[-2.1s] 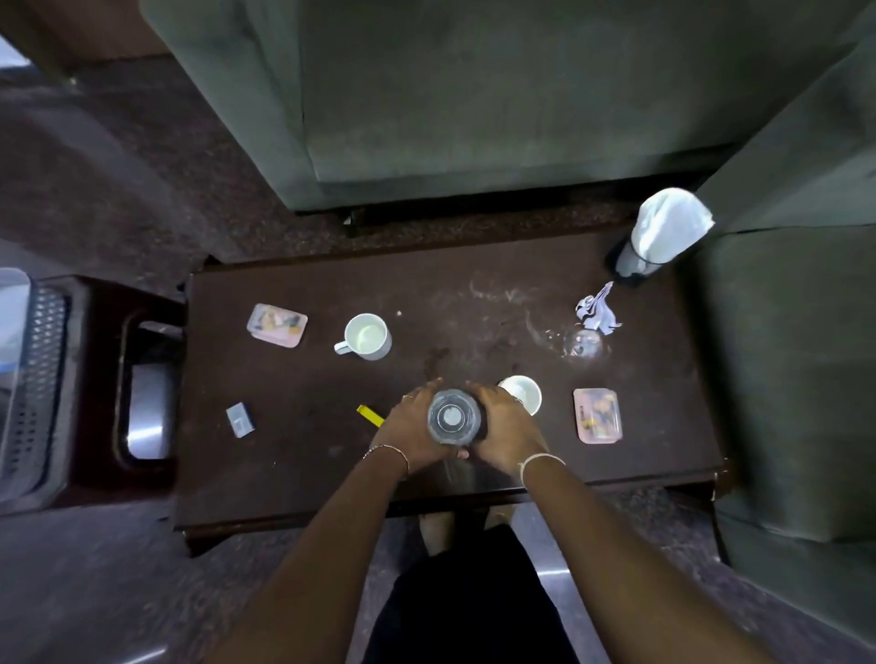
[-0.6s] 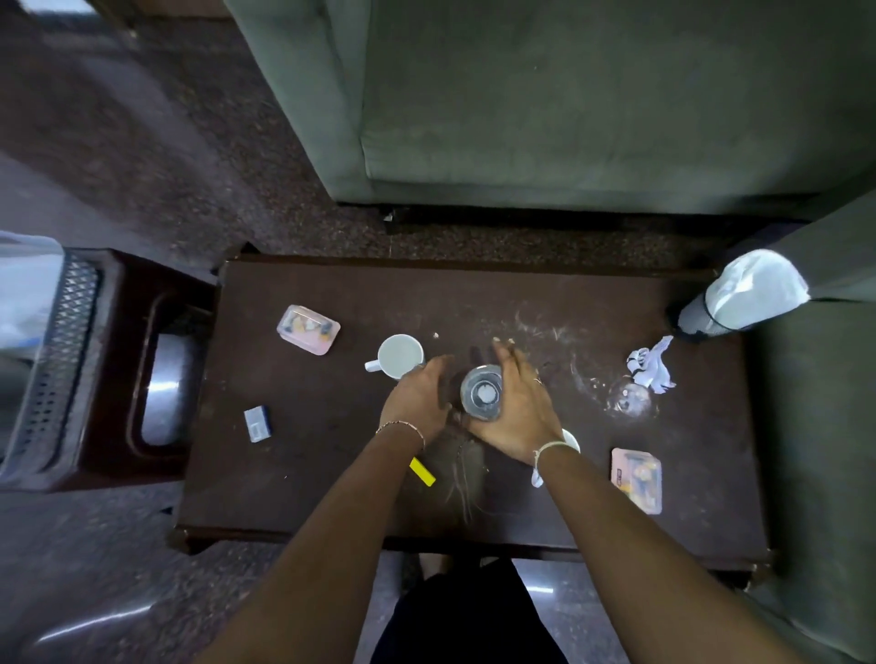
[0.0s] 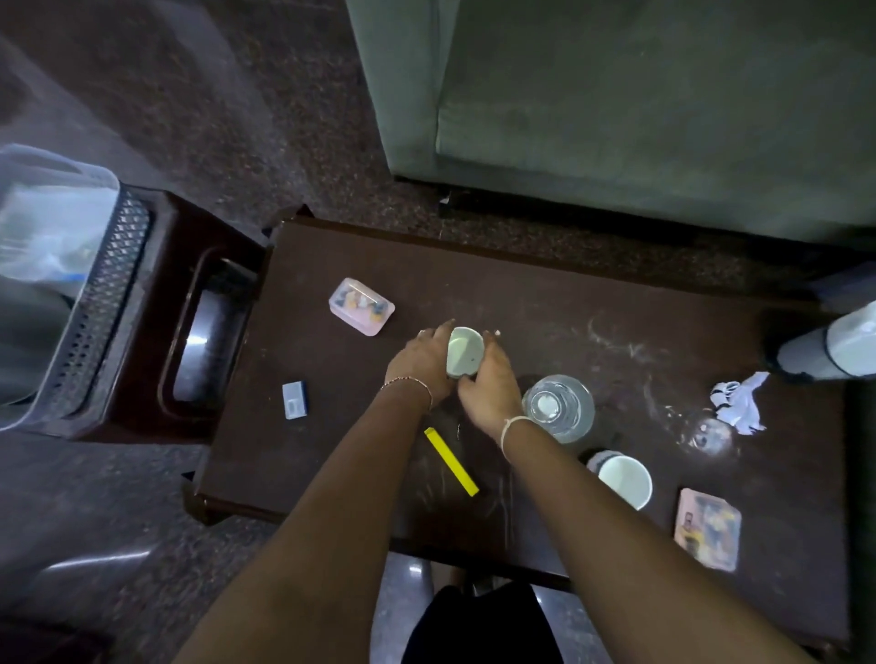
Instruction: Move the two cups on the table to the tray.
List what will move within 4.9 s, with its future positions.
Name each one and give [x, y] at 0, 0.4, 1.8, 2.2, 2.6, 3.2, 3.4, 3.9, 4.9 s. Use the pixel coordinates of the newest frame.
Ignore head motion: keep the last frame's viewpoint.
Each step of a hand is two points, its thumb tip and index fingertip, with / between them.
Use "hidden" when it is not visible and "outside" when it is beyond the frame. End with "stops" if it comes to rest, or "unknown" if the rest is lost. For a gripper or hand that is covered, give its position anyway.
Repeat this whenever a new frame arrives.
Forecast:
white mug: [463, 352] [446, 366] [553, 538] [580, 593] outside outside outside outside outside
white mug: [621, 481] [621, 481] [631, 483] [690, 544] outside outside outside outside outside
left hand: [459, 373]/[451, 322] [456, 390]/[437, 343] [587, 576]/[544, 516] [633, 650]/[568, 564] outside outside outside outside outside
right hand: [465, 376]/[479, 339] [462, 386]/[467, 346] [607, 497]/[647, 483] [644, 570]/[718, 547] outside outside outside outside outside

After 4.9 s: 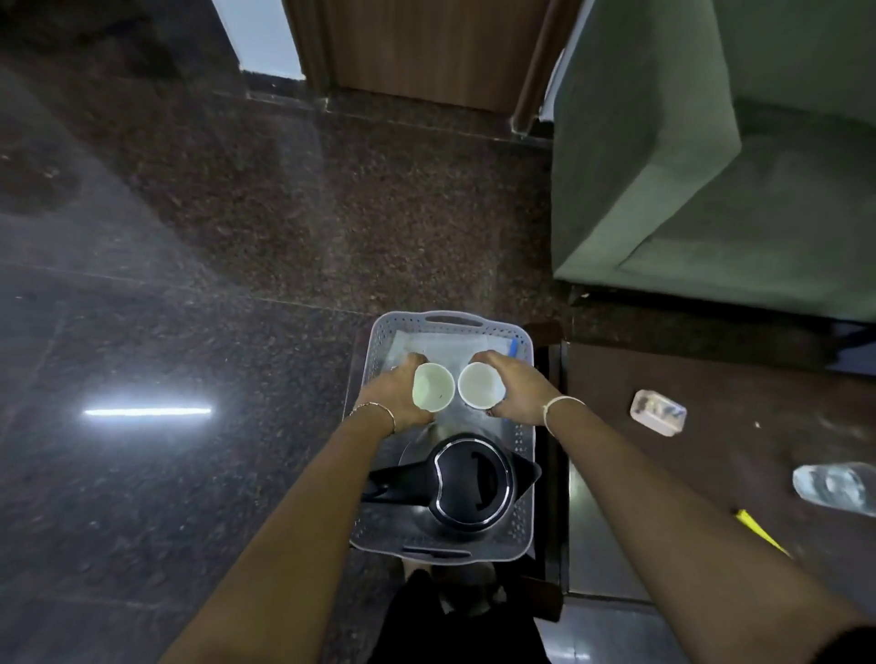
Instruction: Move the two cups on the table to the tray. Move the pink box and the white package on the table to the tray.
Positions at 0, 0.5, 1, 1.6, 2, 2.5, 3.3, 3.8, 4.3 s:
pink plastic box: [658, 412] [658, 412] [658, 412] [658, 412] [656, 408] [681, 398] [589, 482] [606, 483] [660, 431]
small white packet: [629, 497] [629, 497] [629, 497] [629, 497] [629, 497] [629, 497] [627, 491] [632, 493] [686, 427]
left hand: [433, 416]/[423, 367] [425, 424]/[424, 374] [463, 361]/[466, 331] [642, 409]/[643, 402] [622, 416]/[634, 410] [645, 404]/[643, 399] [587, 473]/[579, 470] [603, 473]/[592, 466] [643, 419]/[637, 417]
right hand: [484, 413]/[474, 364] [480, 420]/[470, 375] [537, 403]/[535, 342] [716, 443]/[709, 411] [666, 429]/[666, 387] [687, 404]/[677, 402] [627, 502]/[639, 494] [634, 500]/[637, 495] [689, 440]/[684, 430]

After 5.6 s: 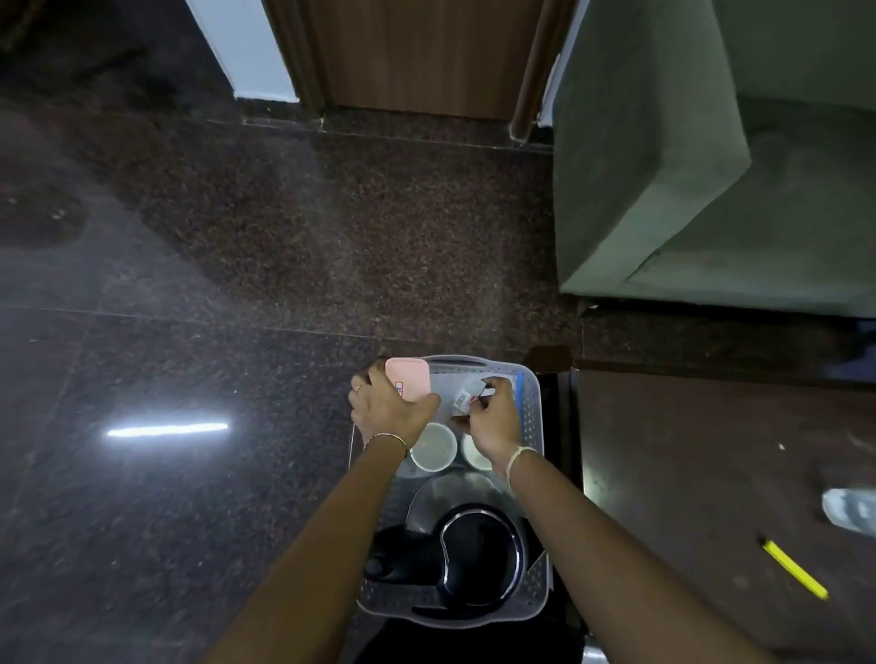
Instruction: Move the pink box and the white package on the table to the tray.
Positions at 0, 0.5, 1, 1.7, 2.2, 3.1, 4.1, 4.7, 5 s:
small white packet: [468, 396] [471, 408] [518, 402] hidden hidden hidden hidden hidden hidden
left hand: [432, 397]/[384, 378] [430, 405]/[396, 369] [431, 400]/[389, 377] [445, 388]/[428, 371] [572, 422]/[563, 400] outside outside outside outside
right hand: [471, 402]/[474, 383] [474, 414]/[477, 396] [525, 407]/[528, 388] [532, 427]/[528, 426] [626, 454]/[621, 447] outside outside outside outside

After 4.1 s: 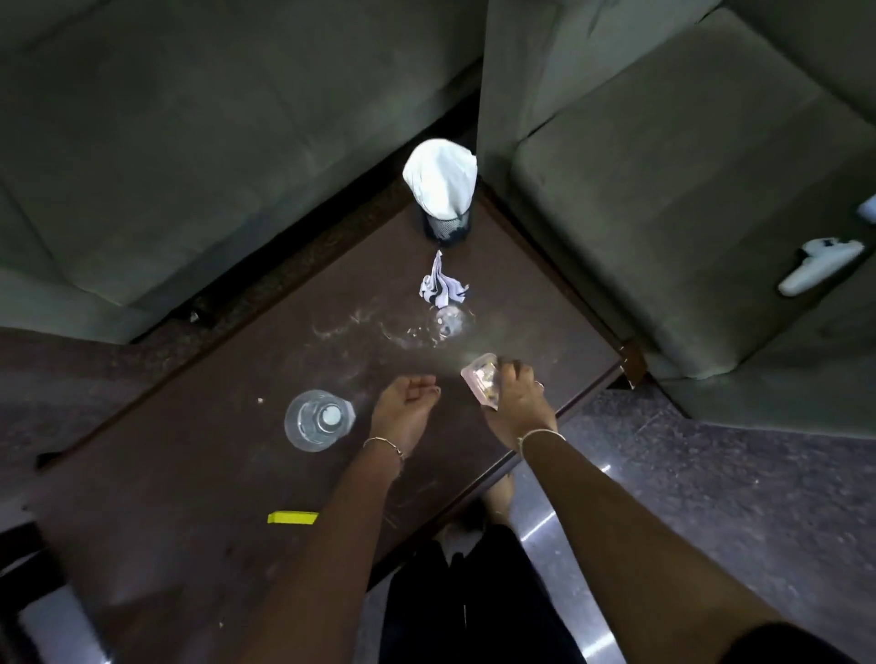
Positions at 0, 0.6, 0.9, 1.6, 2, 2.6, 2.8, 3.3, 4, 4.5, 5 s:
pink plastic box: [483, 379] [450, 360] [407, 341] [370, 318] [267, 416] outside outside outside outside outside outside
crumpled white paper: [441, 283] [441, 283] [441, 283] [426, 279] [351, 368] outside outside outside outside outside outside
left hand: [435, 391]/[434, 383] [441, 371]/[435, 366] [407, 340]/[410, 341] [364, 318]/[362, 323] [257, 427]/[258, 431] outside outside outside outside outside outside
right hand: [485, 408]/[503, 363] [462, 354]/[455, 364] [440, 322]/[439, 333] [434, 273]/[425, 269] [345, 344]/[343, 345] outside outside outside outside outside outside

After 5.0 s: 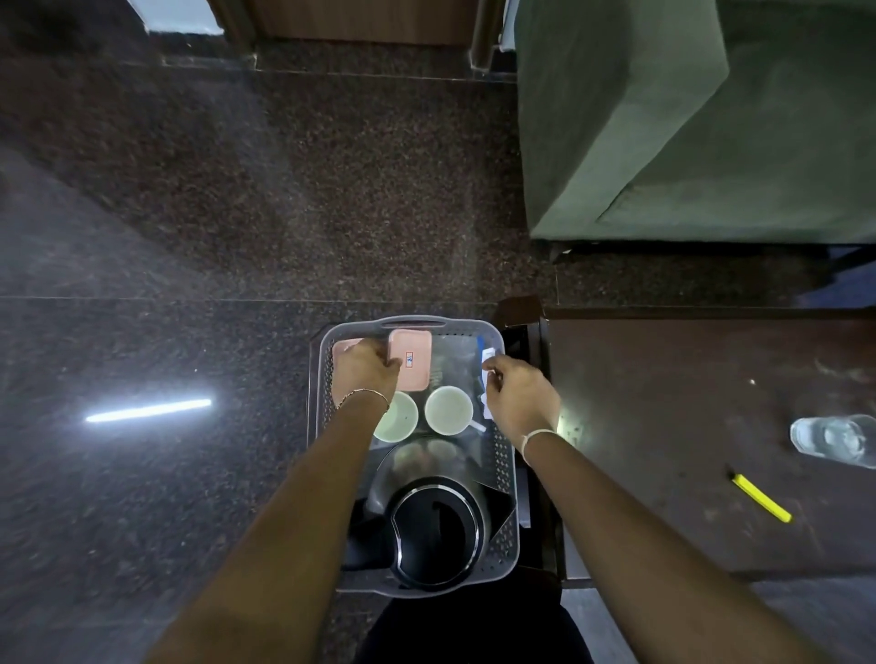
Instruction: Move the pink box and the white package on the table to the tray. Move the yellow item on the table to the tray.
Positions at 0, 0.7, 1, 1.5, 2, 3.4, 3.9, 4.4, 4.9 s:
yellow stick: [761, 497] [761, 497] [761, 497] [761, 497] [762, 492] [609, 371] [457, 346] [456, 354] [454, 355]
left hand: [397, 359]/[390, 357] [418, 348]/[409, 355] [533, 345]/[525, 352] [731, 467]/[727, 472] [731, 504]/[746, 510] [588, 351]/[594, 353] [452, 349]/[448, 342] [454, 352]/[454, 358] [452, 347]/[444, 360]
right hand: [494, 376]/[483, 362] [504, 375]/[501, 361] [595, 389]/[589, 374] [801, 516]/[787, 504] [778, 514]/[772, 487] [607, 377]/[614, 378] [512, 364]/[507, 358] [510, 381]/[505, 366] [506, 380]/[498, 362]

